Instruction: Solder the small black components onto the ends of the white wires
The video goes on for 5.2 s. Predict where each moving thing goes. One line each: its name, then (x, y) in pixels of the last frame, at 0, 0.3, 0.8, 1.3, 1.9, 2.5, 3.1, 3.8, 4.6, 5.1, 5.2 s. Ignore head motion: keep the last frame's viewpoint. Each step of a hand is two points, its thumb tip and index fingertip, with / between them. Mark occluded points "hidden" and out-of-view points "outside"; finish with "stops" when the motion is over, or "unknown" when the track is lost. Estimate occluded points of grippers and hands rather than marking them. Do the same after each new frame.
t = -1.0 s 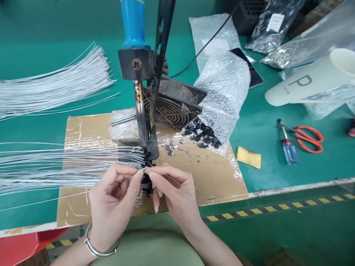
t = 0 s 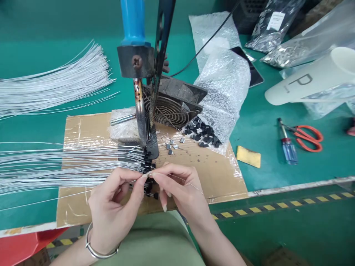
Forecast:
white wire: (75, 184) (76, 185) (77, 187) (77, 184) (77, 183) (77, 181) (78, 181) (78, 180) (81, 178) stops
thin silver solder wire: (180, 179) (182, 179) (198, 168) (179, 183) (182, 184) (183, 181) (198, 179) (210, 176) (185, 178) stops
small black component: (170, 152) (170, 152) (170, 152) (170, 152) (170, 152) (170, 152) (170, 151) (174, 161) (151, 171) stops
left hand: (140, 179)/(140, 181) (141, 182)/(140, 184) (140, 186)/(139, 191) (137, 183)/(136, 187) (139, 185)/(141, 186) (140, 182)/(141, 183) (138, 175)/(140, 174) (139, 174)/(140, 175) (144, 176)/(145, 179) stops
right hand: (153, 175)/(150, 179) (154, 176)/(154, 182) (172, 170)/(173, 176) (153, 182)/(149, 182) (155, 176)/(151, 182) (156, 174)/(151, 176) (174, 154)/(171, 149) (173, 159)/(174, 163) (154, 166)/(153, 169) (155, 167)/(154, 172) (155, 167)/(154, 172)

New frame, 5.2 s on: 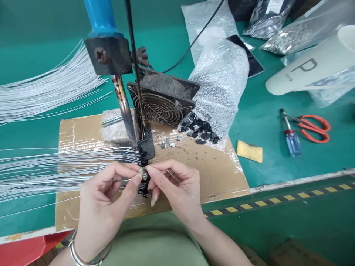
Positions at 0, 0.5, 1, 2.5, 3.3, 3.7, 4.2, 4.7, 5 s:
white wire: (71, 185) (71, 180) (68, 176) (61, 167) stops
thin silver solder wire: (178, 180) (173, 175) (169, 184) (170, 174) (170, 174) (170, 175) stops
small black component: (145, 174) (143, 168) (141, 159) (135, 150) stops
left hand: (139, 176)/(140, 180) (140, 171)/(138, 174) (138, 163)/(135, 167) (130, 153)/(129, 155) stops
right hand: (147, 169)/(148, 174) (174, 166)/(157, 150) (156, 172)/(162, 182) (150, 159)/(158, 170) (150, 158)/(158, 168) (148, 159)/(156, 170) stops

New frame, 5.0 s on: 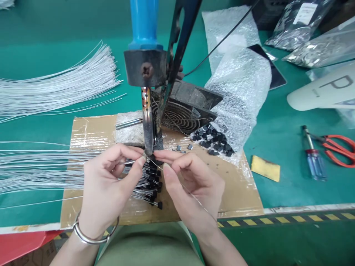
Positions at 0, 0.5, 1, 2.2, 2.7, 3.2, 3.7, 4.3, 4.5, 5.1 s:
thin silver solder wire: (185, 189) (185, 191) (185, 191) (183, 195) stops
right hand: (163, 168)/(169, 181) (160, 168)/(167, 180) (161, 169)/(167, 181) (160, 169)/(164, 180) (159, 169)/(162, 180) (159, 169)/(161, 178) (158, 171)/(160, 178) (157, 169)/(159, 176) stops

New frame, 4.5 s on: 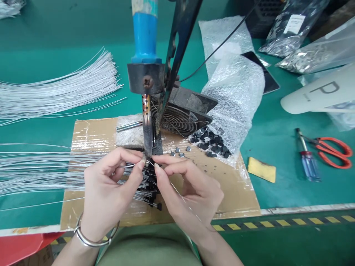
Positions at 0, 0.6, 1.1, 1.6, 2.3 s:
white wire: (75, 171) (75, 171) (75, 170) (75, 171) (61, 178)
thin silver solder wire: (180, 196) (180, 196) (179, 196) (179, 197) (242, 175)
small black component: (150, 161) (150, 161) (150, 162) (150, 163) (150, 175)
left hand: (144, 164)/(143, 165) (145, 164)/(144, 167) (144, 164)/(143, 166) (146, 165)/(144, 169) (135, 178)/(143, 177)
right hand: (157, 170)/(159, 177) (157, 170)/(158, 177) (157, 170)/(158, 178) (157, 171)/(158, 180) (273, 172)/(224, 160)

